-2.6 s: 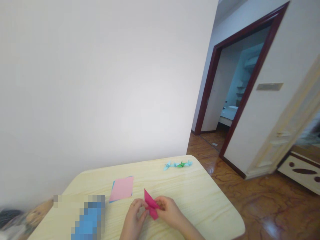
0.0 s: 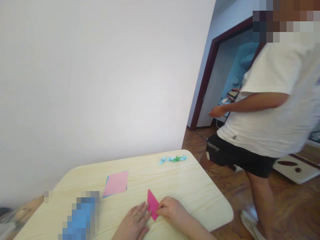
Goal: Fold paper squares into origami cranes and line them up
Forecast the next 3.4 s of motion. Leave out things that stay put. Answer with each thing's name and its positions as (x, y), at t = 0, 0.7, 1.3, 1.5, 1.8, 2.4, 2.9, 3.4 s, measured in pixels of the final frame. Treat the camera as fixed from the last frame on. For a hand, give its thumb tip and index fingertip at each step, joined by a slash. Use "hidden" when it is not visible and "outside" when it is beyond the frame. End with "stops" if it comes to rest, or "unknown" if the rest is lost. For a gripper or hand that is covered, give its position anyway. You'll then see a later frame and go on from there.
magenta origami paper: (153, 205) (153, 203) (153, 205) (152, 206) (151, 206) (151, 208) (147, 205) (147, 201)
left hand: (147, 227)/(154, 213) (148, 232)/(158, 216) (151, 237)/(156, 219) outside/(155, 219) (151, 236)/(153, 218) (150, 231)/(154, 218) (150, 236)/(151, 210) (148, 234)/(149, 210)
right hand: (159, 212)/(155, 216) (168, 229)/(156, 215) (158, 202)/(155, 198) (156, 203)/(154, 198) (155, 204)/(153, 198) (152, 203)/(152, 201) (150, 207)/(149, 207) (149, 207)/(148, 208)

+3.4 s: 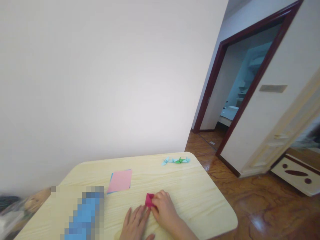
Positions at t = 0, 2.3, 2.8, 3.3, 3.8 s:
right hand: (152, 207)/(151, 208) (158, 206)/(156, 207) (160, 208)/(158, 210) (160, 206)/(156, 210) (164, 200)/(158, 202)

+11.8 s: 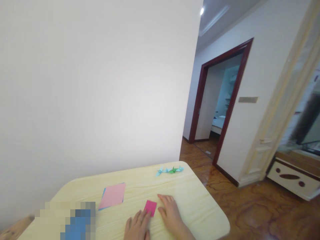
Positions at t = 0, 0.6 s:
left hand: (142, 235)/(151, 215) (150, 210)/(150, 217)
right hand: (163, 210)/(157, 198) (160, 214)/(156, 207)

